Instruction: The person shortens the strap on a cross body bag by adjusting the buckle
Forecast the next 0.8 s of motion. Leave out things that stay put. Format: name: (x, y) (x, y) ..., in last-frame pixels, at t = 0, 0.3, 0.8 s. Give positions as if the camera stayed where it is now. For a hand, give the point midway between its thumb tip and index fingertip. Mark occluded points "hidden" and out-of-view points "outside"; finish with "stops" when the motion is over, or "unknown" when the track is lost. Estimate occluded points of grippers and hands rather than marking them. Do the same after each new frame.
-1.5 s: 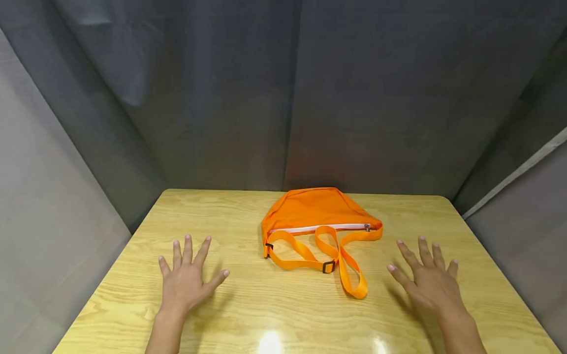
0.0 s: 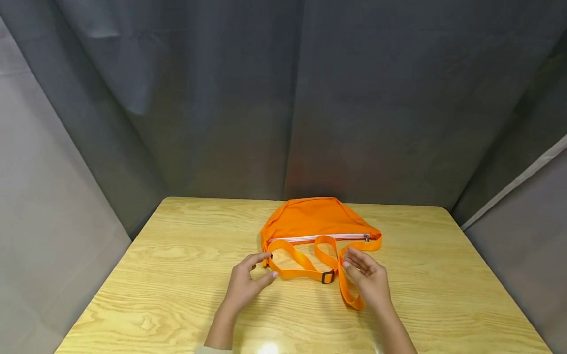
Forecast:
left hand: (284, 261) (298, 260) (322, 266)
right hand: (352, 252) (344, 252) (337, 257)

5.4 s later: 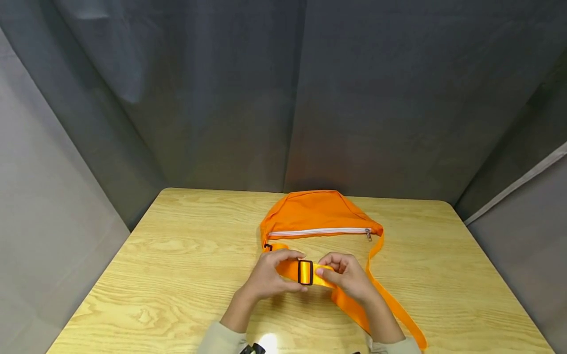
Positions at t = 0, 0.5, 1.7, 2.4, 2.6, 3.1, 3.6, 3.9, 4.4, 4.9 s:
left hand: (313, 272) (313, 271) (309, 267) (309, 267) (310, 268) (310, 269) (308, 266) (307, 267) (294, 266) (287, 264)

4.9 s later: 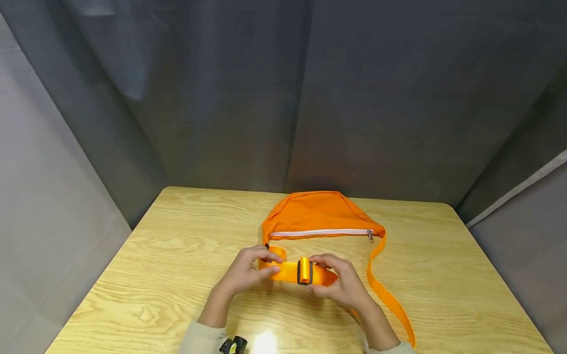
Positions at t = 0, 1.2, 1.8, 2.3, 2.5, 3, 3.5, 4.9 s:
left hand: (289, 264) (290, 266) (301, 265) (293, 266) (291, 266) (305, 266) (303, 265) (308, 270)

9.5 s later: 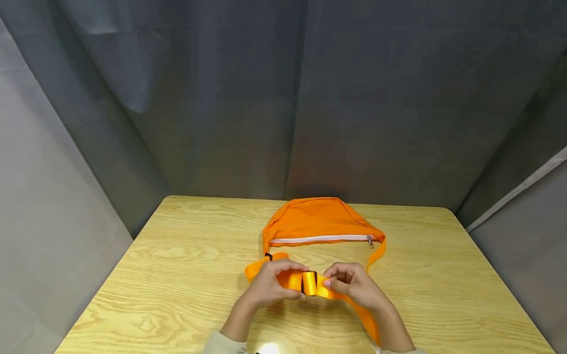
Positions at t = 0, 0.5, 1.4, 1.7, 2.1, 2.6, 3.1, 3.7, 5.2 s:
left hand: (314, 281) (314, 281) (310, 274) (307, 274) (299, 274) (292, 272) (288, 274) (293, 272) (299, 274)
right hand: (332, 279) (332, 278) (315, 275) (316, 275) (317, 277) stops

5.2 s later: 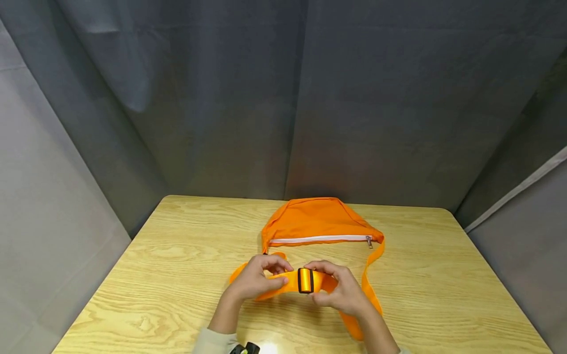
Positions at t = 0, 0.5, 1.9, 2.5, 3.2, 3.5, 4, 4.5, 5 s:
left hand: (298, 274) (300, 273) (306, 277) stops
right hand: (316, 279) (315, 278) (321, 271) (327, 274) (321, 272) stops

